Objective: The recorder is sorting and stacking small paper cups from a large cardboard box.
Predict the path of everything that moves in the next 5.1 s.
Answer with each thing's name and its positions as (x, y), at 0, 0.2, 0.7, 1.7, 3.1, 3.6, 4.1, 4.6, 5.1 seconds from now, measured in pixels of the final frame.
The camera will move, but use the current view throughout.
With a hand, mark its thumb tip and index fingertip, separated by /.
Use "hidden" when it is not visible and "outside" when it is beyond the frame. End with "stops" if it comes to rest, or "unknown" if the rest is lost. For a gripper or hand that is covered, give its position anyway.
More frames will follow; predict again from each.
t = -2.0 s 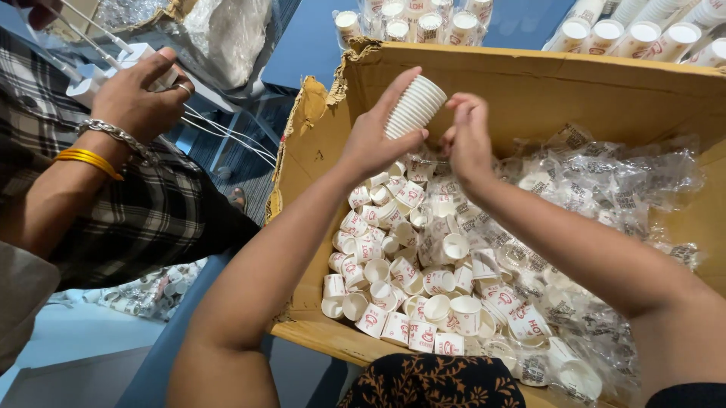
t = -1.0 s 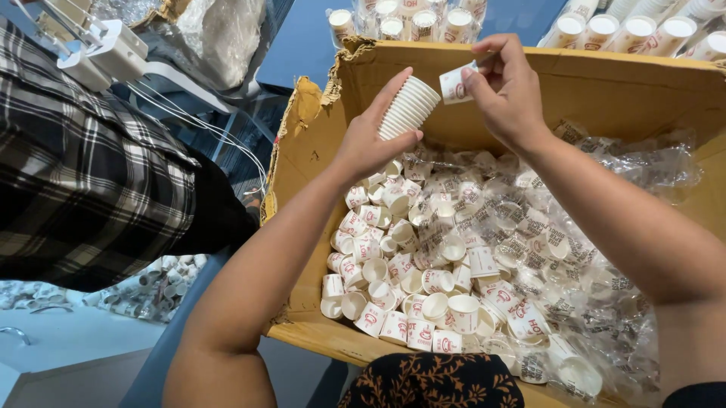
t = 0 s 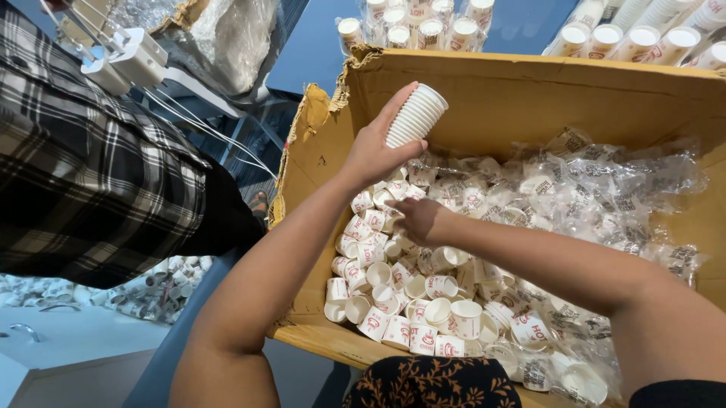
stack of white paper cups: (414, 118) (410, 116) (410, 118) (415, 111) (408, 100) (416, 108) (411, 101) (418, 116) (423, 122)
left hand: (420, 147)/(411, 83) (418, 146)/(408, 82) (417, 146)/(407, 84) (419, 143)/(413, 74) (417, 134)/(404, 65) (422, 144)/(414, 72) (418, 137)/(404, 66) (420, 150)/(415, 82) (427, 157)/(425, 89)
right hand: (404, 231)/(394, 224) (415, 231)/(397, 218) (424, 185)/(420, 156) (451, 102)/(435, 90) (423, 197)/(421, 180) (469, 96)/(462, 117) (432, 162)/(431, 145) (462, 126)/(453, 130) (444, 114)/(442, 93)

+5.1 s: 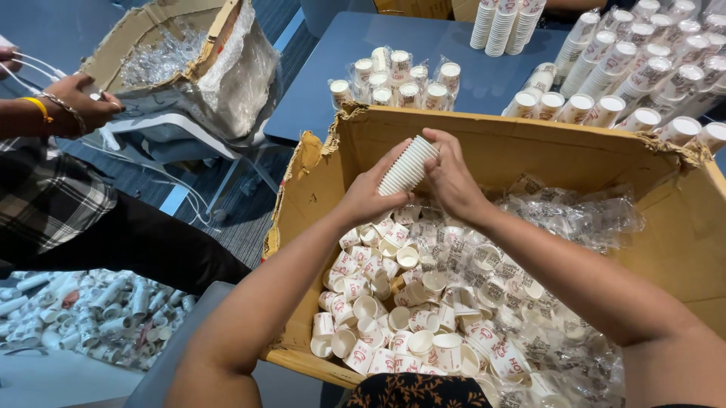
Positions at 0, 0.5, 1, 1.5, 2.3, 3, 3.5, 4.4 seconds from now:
stack of white paper cups: (406, 168) (405, 182) (396, 193) (407, 162) (452, 122) (394, 227) (383, 214) (383, 217)
left hand: (410, 199)/(407, 139) (411, 189)/(402, 140) (388, 152)/(417, 170) (378, 153)/(421, 186) (428, 217)/(404, 149) (414, 193)/(413, 180) (396, 178)/(396, 169) (410, 189)/(412, 158)
right hand: (425, 162)/(423, 143) (402, 233)/(411, 135) (392, 211)/(398, 162) (408, 199)/(410, 154) (441, 177)/(451, 118) (419, 199)/(396, 171) (393, 240)/(389, 236) (411, 169)/(405, 179)

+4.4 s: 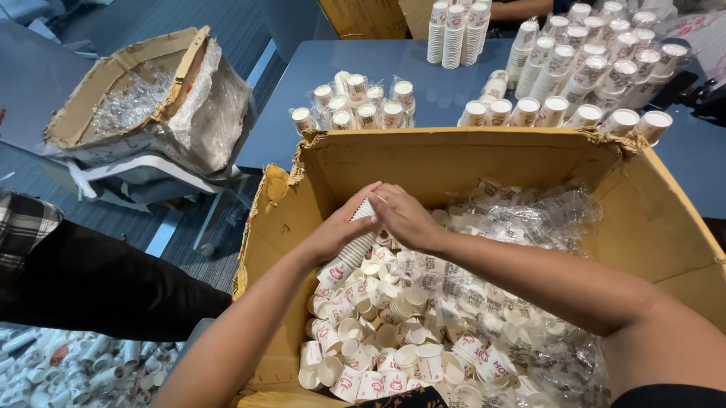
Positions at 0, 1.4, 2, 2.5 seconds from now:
stack of white paper cups: (353, 244) (695, 145) (660, 141) (670, 145)
left hand: (374, 213)/(376, 181) (415, 267)/(424, 250) (419, 253)/(429, 236) (408, 243)/(412, 214)
right hand: (374, 193)/(371, 202) (663, 154)/(716, 139) (627, 170)/(680, 150) (620, 174)/(698, 148)

